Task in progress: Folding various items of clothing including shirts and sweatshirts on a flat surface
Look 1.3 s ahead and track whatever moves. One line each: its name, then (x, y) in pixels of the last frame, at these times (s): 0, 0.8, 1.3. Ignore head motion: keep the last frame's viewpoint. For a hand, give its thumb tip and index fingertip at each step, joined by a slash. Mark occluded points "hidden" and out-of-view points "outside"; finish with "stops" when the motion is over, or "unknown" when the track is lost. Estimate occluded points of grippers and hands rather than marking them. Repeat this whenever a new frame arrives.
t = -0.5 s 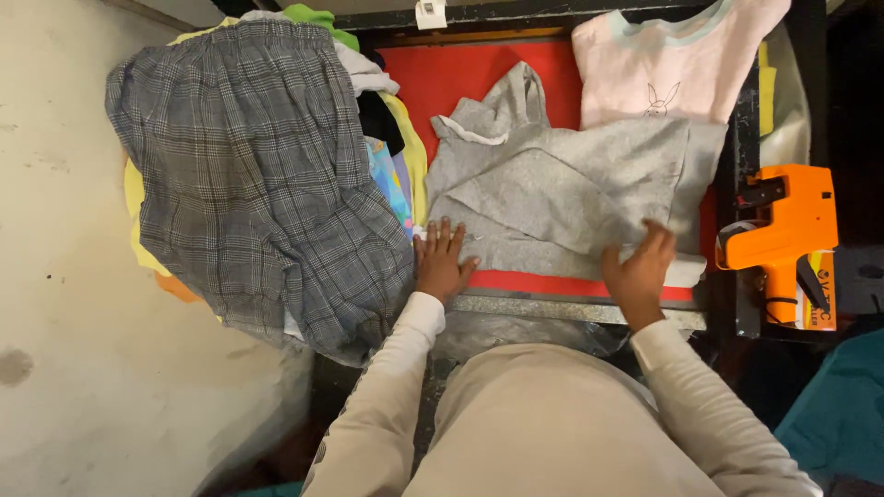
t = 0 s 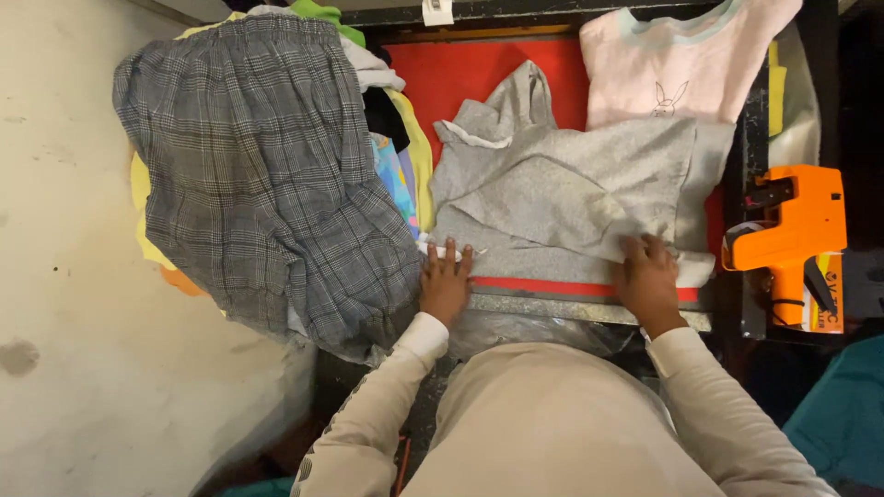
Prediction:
left hand: (473, 281)/(471, 248) (473, 241)/(473, 214) (465, 251)/(471, 238)
right hand: (617, 265)/(622, 245) (628, 273)/(623, 258) (642, 275)/(641, 263)

